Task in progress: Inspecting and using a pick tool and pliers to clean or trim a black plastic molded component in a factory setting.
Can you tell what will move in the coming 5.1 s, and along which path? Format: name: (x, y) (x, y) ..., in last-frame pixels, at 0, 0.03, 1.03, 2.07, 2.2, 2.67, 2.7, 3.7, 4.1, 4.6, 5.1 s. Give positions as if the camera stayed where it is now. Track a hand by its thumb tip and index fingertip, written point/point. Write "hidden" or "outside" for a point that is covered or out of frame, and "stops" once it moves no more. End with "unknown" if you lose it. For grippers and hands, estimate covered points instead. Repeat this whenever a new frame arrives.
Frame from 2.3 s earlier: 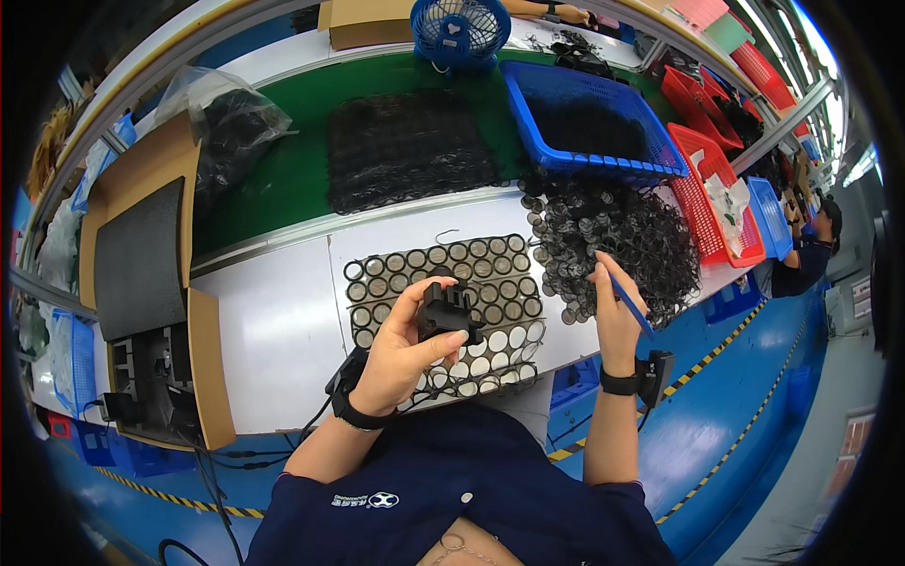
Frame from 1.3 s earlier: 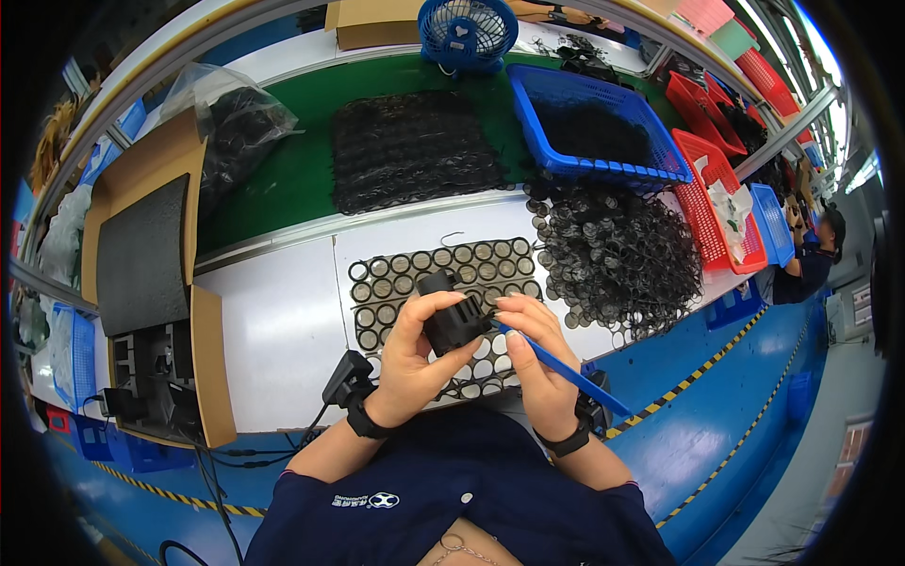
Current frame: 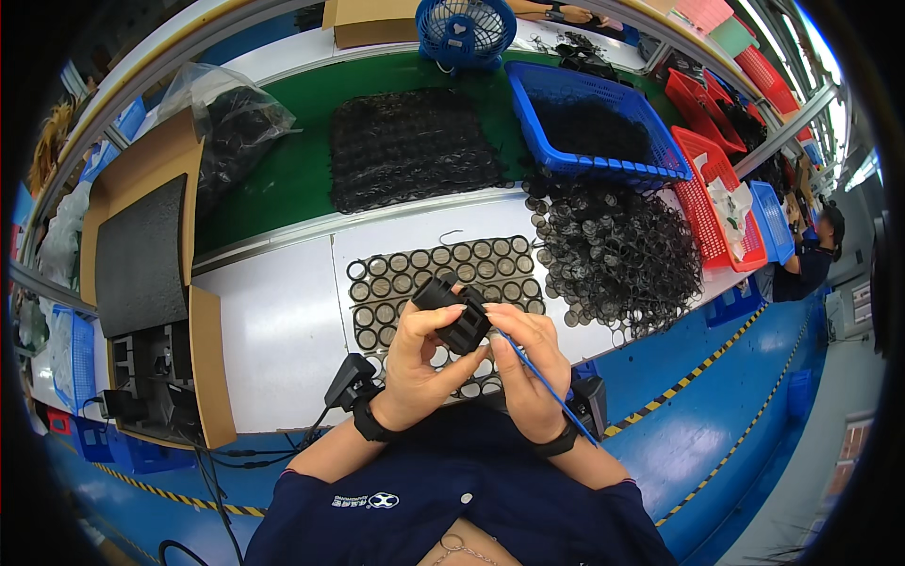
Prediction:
blue pick tool: (546, 386) (546, 386) (602, 336) (518, 307) (538, 259) (597, 279) (597, 279) (587, 314) (570, 371) (568, 371) (531, 406)
left hand: (479, 358)/(457, 313) (479, 358)/(457, 313) (450, 345)/(449, 293) (476, 355)/(466, 298) (476, 352)/(467, 298) (459, 328)/(464, 288) (459, 328)/(463, 288) (469, 342)/(437, 283) (470, 349)/(433, 292) (468, 349)/(434, 297) (463, 344)/(438, 304)
right hand: (493, 342)/(494, 317) (492, 342)/(494, 317) (555, 304)/(546, 287) (497, 329)/(500, 321) (519, 297)/(523, 293) (558, 292)/(551, 281) (558, 293)/(552, 282) (540, 321)/(524, 309) (510, 357)/(509, 333) (504, 358)/(502, 336) (490, 358)/(488, 337)

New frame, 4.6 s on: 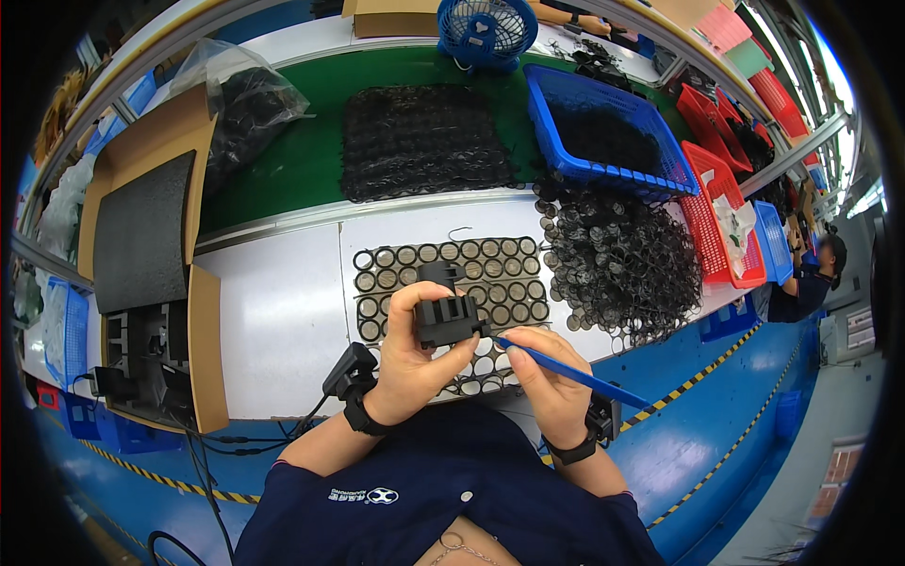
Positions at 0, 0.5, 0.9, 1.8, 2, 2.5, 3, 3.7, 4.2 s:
black plastic molded component: (445, 310) (450, 314) (448, 307) (473, 315) (471, 315) (470, 313) (477, 318) (489, 319) (488, 332)
blue pick tool: (573, 374) (535, 406) (585, 365) (565, 364) (562, 365) (560, 375) (618, 333) (587, 297) (599, 364)
left hand: (475, 346)/(445, 291) (469, 341)/(448, 299) (475, 334)/(448, 282) (477, 350)/(484, 300) (476, 347)/(483, 298) (476, 341)/(481, 294) (480, 341)/(481, 293) (483, 344)/(487, 278) (485, 361)/(492, 298)
right hand: (511, 357)/(510, 335) (496, 356)/(496, 335) (555, 311)/(557, 287) (496, 354)/(488, 332) (495, 356)/(487, 334) (490, 355)/(485, 333) (566, 293)/(566, 272) (558, 292)/(528, 291) (565, 327)/(557, 309)

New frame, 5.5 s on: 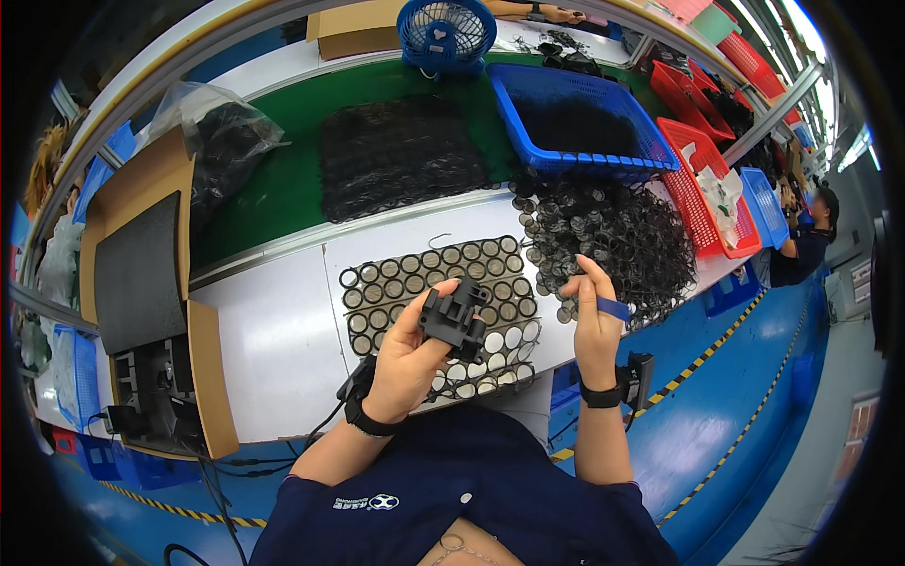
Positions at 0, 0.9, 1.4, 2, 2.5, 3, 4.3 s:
black plastic molded component: (454, 320) (476, 325) (465, 315) (460, 316) (458, 309) (469, 308) (453, 295)
blue pick tool: (605, 304) (528, 364) (601, 308) (579, 314) (548, 317) (527, 318) (532, 313)
left hand: (450, 331)/(451, 286) (472, 344)/(467, 287) (464, 344)/(458, 281) (468, 348)/(456, 283) (470, 353)/(454, 274) (456, 349)/(453, 276) (441, 327)/(438, 262)
right hand: (589, 281)/(572, 269) (510, 304)/(514, 300) (557, 316)/(553, 304) (532, 325)/(511, 326) (507, 333)/(498, 326) (486, 346)/(479, 350) (482, 338)/(471, 332)

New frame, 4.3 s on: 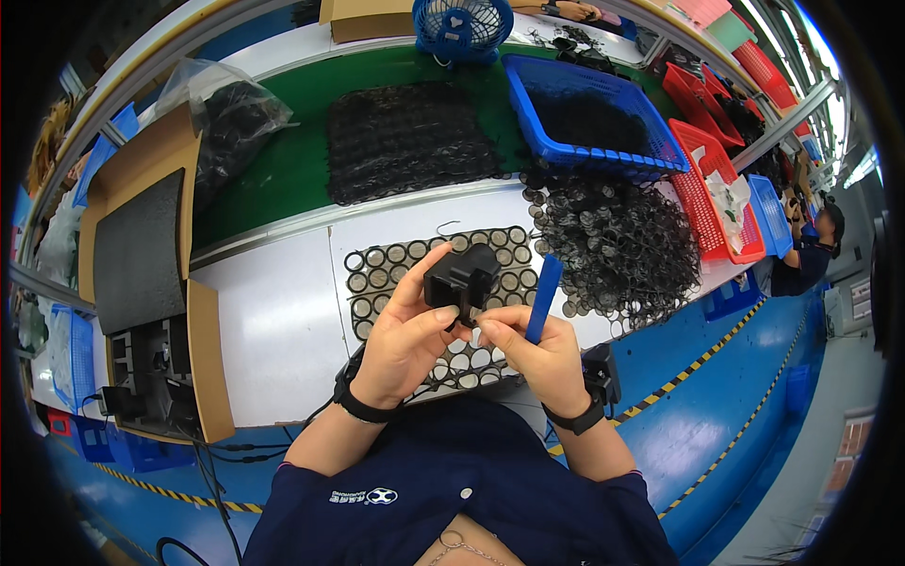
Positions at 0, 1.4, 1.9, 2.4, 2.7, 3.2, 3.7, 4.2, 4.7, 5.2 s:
black plastic molded component: (462, 282) (476, 292) (476, 296) (470, 287) (460, 283) (470, 287) (481, 295) (472, 286) (484, 298) (475, 314)
blue pick tool: (542, 304) (533, 291) (525, 295) (537, 284) (548, 299) (529, 311) (528, 349) (606, 287) (556, 280) (609, 285)
left hand: (449, 313)/(447, 248) (464, 327)/(466, 259) (464, 329)/(469, 263) (457, 320)/(458, 256) (448, 311)/(452, 251) (461, 320)/(456, 256) (478, 335)/(465, 266) (480, 331)/(455, 272) (476, 312)/(468, 268) (474, 325)/(463, 288)
right hand: (490, 327)/(479, 321) (489, 331)/(479, 336) (488, 333)/(477, 339) (495, 317)/(490, 319) (497, 321)/(486, 317) (496, 320)/(494, 320) (500, 319)/(509, 298) (559, 292)/(554, 294) (508, 303)/(508, 282) (566, 295)/(549, 290)

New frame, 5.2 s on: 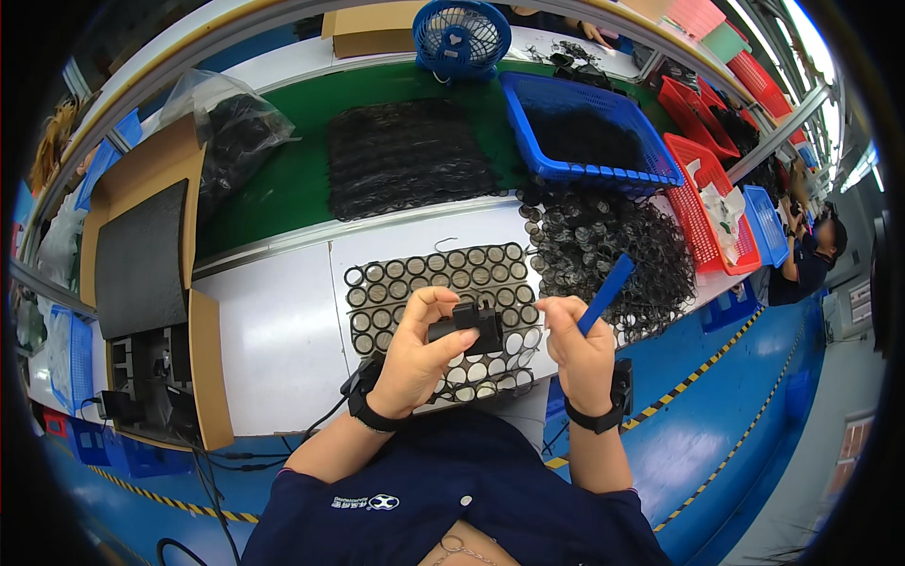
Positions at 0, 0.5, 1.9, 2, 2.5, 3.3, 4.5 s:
black plastic molded component: (471, 328) (464, 326) (465, 330) (462, 325) (460, 325) (460, 329) (427, 302)
blue pick tool: (602, 299) (541, 330) (527, 308) (548, 307) (533, 328) (514, 338) (602, 282)
left hand: (471, 339)/(460, 303) (476, 345)/(469, 301) (473, 345)/(462, 305) (472, 340)/(460, 302) (468, 340)/(458, 302) (471, 343)/(464, 304) (385, 282)/(437, 281)
right hand: (560, 309)/(543, 304) (507, 333)/(506, 320) (512, 328)/(512, 321) (521, 321)/(520, 315) (505, 338)/(506, 327) (505, 348)/(505, 335) (592, 290)/(597, 306)

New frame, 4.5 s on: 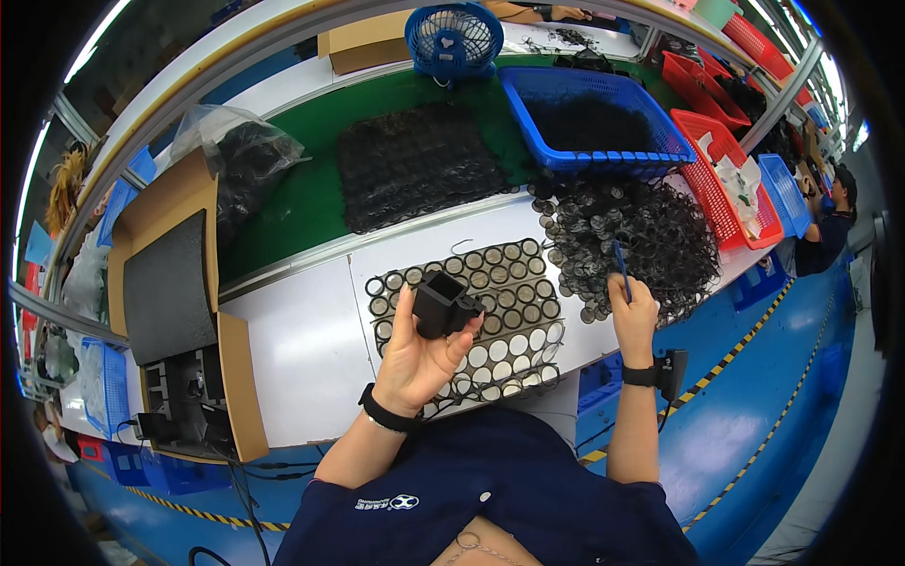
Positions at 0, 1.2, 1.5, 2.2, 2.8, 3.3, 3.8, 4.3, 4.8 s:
black plastic molded component: (444, 306) (477, 327) (479, 327) (497, 340) (483, 330) (480, 332) (475, 331) stops
blue pick tool: (622, 272) (572, 278) (617, 332) (588, 355) (571, 382) (571, 383) (571, 384) (569, 401) (584, 378)
left hand: (402, 290)/(452, 285) (453, 307)/(484, 297) (450, 304)/(492, 304) (464, 321)/(504, 319) (501, 359)/(472, 314) (498, 356)/(467, 328) (492, 353)/(461, 333) (487, 350)/(460, 334) (486, 348)/(459, 335)
right hand: (612, 281)/(619, 296) (519, 302)/(504, 312) (599, 305)/(548, 303) (536, 335)/(534, 313) (513, 361)/(512, 338) unknown

